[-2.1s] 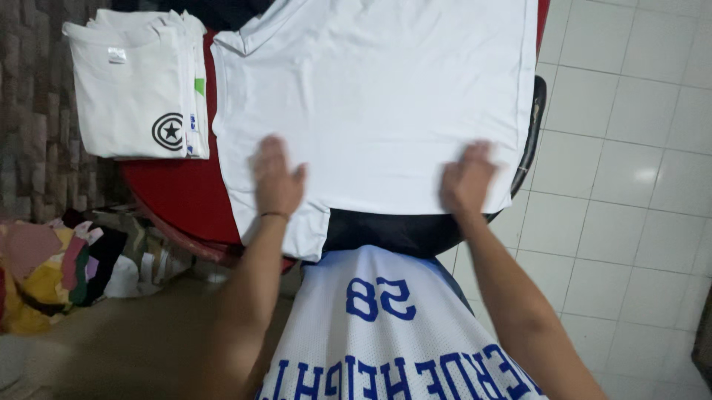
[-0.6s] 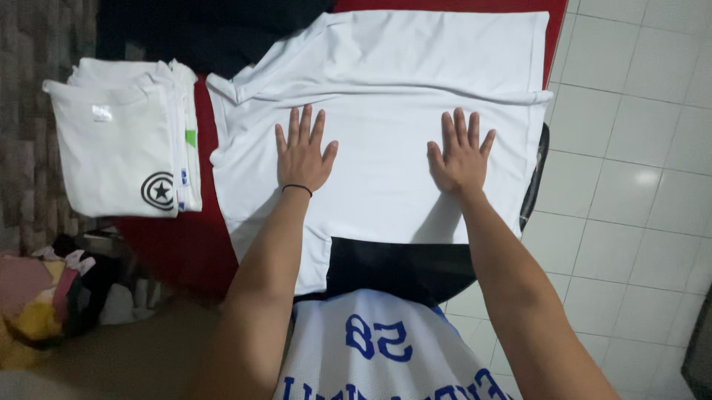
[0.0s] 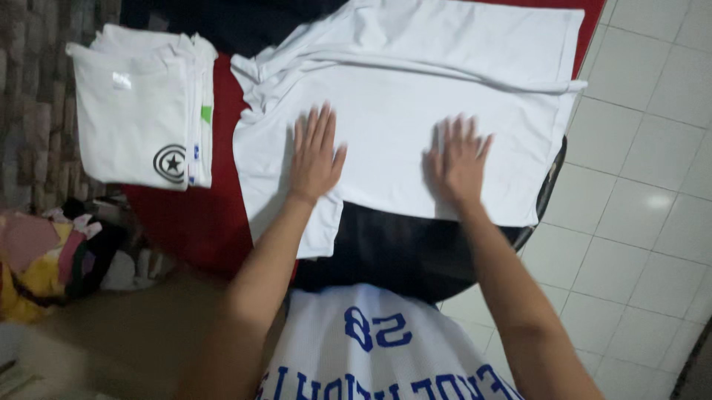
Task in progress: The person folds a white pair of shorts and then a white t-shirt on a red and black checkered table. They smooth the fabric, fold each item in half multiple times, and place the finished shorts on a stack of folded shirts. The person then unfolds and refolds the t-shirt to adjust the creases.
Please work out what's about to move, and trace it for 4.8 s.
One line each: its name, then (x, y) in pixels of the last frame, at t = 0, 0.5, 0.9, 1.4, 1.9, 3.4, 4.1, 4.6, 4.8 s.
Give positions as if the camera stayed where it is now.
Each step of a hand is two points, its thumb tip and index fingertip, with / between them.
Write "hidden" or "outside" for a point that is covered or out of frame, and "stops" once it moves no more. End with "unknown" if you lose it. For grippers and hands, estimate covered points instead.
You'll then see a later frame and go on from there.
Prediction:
left hand: (343, 149)/(329, 113) (317, 234)/(289, 209) (329, 236)/(296, 212) (289, 225)/(254, 212) (298, 216)/(264, 198) (291, 177)/(264, 151) (354, 192)/(339, 159) (356, 194)/(343, 161) (338, 186)/(321, 153)
right hand: (436, 148)/(454, 118) (428, 191)/(446, 164) (396, 232)/(407, 202) (336, 274)/(320, 244) (343, 278)/(326, 256) (399, 182)/(415, 153) (380, 197)/(390, 167) (467, 193)/(497, 171) (466, 191)/(498, 172)

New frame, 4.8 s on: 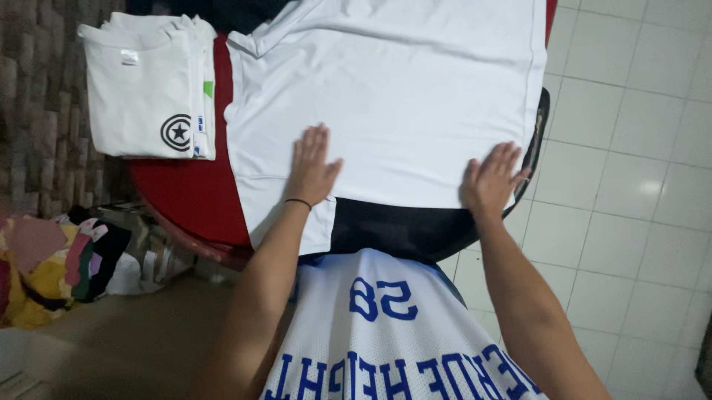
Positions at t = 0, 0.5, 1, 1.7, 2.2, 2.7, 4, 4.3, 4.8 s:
left hand: (339, 158)/(321, 126) (300, 160)/(267, 137) (288, 133)/(258, 108) (350, 141)/(337, 108) (319, 134)/(294, 103) (312, 155)/(293, 123) (282, 167)/(256, 142) (325, 173)/(310, 143) (316, 173)/(302, 143)
right hand: (466, 160)/(497, 140) (401, 164)/(417, 136) (394, 139)/(406, 111) (372, 141)/(381, 108) (472, 122)/(501, 98) (428, 150)/(451, 121) (462, 157)/(491, 137) (391, 184)/(403, 155) (453, 176)/(474, 150)

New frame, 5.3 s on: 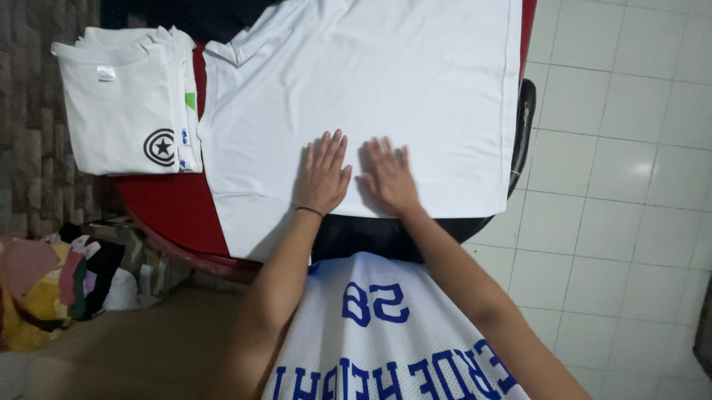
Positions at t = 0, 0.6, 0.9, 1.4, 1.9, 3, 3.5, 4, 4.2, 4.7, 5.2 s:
left hand: (347, 170)/(338, 139) (340, 172)/(323, 140) (348, 164)/(332, 131) (247, 153)/(213, 132) (300, 167)/(278, 138) (310, 158)/(284, 127) (328, 152)/(306, 118) (329, 151)/(307, 118) (328, 153)/(308, 119) (272, 140)/(241, 116) (340, 160)/(322, 127)
right hand: (369, 173)/(380, 142) (453, 149)/(479, 125) (360, 164)/(368, 132) (451, 149)/(477, 123) (384, 164)/(401, 132) (434, 148)/(464, 122) (417, 141)/(442, 114) (383, 133)/(402, 99) (328, 152)/(334, 119) (471, 121)/(503, 97) (380, 163)/(391, 130)

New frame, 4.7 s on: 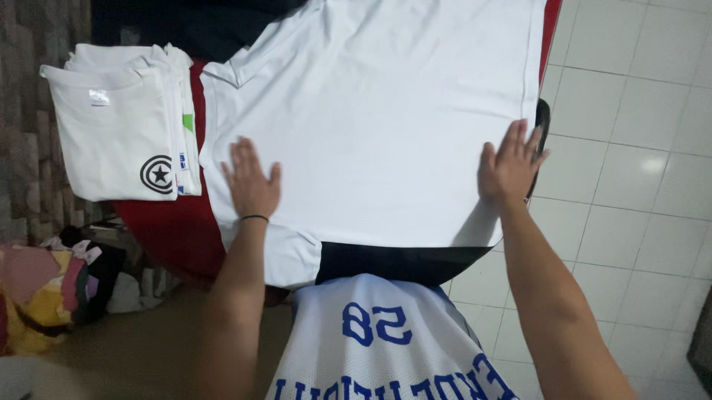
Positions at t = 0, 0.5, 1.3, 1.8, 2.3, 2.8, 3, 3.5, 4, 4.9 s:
white t-shirt with red print: (369, 124) (369, 124) (369, 124) (369, 124) (369, 124) (369, 124) (366, 133) (366, 139) (367, 165) (377, 140)
left hand: (279, 163)/(247, 139) (347, 183)/(329, 150) (350, 200)/(337, 166) (272, 209)/(239, 190) (270, 248)/(232, 239) (252, 273)/(229, 275) (254, 278)/(237, 277) (247, 297)/(254, 289) (230, 328)/(227, 313) (233, 202)/(215, 198)
right hand: (481, 145)/(515, 120) (388, 186)/(400, 153) (383, 203)/(393, 170) (494, 204)/(526, 185) (452, 217)/(473, 190) (492, 252)/(505, 224) (489, 244)/(496, 222) (493, 243)/(492, 225) (509, 273)/(503, 271) (506, 183)/(513, 178)

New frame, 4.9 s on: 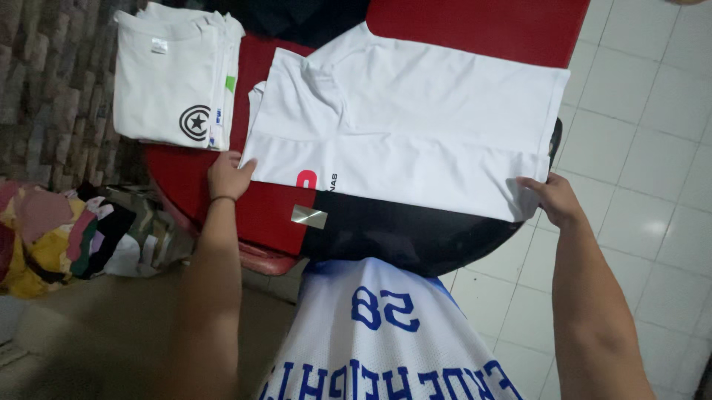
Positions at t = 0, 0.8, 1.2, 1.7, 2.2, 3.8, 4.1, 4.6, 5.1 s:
white t-shirt with red print: (400, 124) (398, 121) (405, 122) (403, 133) (403, 133) (429, 16) (408, 88) (406, 120) (405, 119)
left hand: (254, 160)/(238, 155) (236, 168)/(229, 167) (220, 140)/(214, 139) (269, 181)/(251, 181) (249, 187)/(245, 191) outside (230, 143)/(224, 139) (246, 181)/(240, 177) (246, 177)/(239, 173)
right hand: (520, 179)/(526, 178) (538, 192)/(540, 196) (593, 173)/(587, 172) (556, 196)/(548, 196) (564, 196)/(558, 197) unknown

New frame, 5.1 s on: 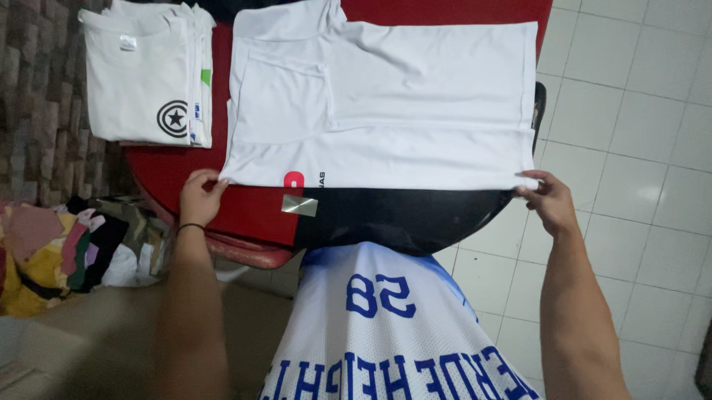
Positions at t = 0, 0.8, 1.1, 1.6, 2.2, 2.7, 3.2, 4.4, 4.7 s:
white t-shirt with red print: (380, 107) (388, 105) (382, 63) outside (379, 102) (379, 116) (381, 119) (375, 121) (375, 121)
left hand: (225, 177)/(218, 174) (115, 77)/(83, 57) outside outside (219, 174)/(210, 166) (228, 194)/(216, 186) (228, 195)/(215, 188) (300, 194)/(278, 164) (256, 194)/(225, 175)
right hand: (521, 187)/(524, 176) (635, 128)/(675, 94) (670, 21)/outside unknown

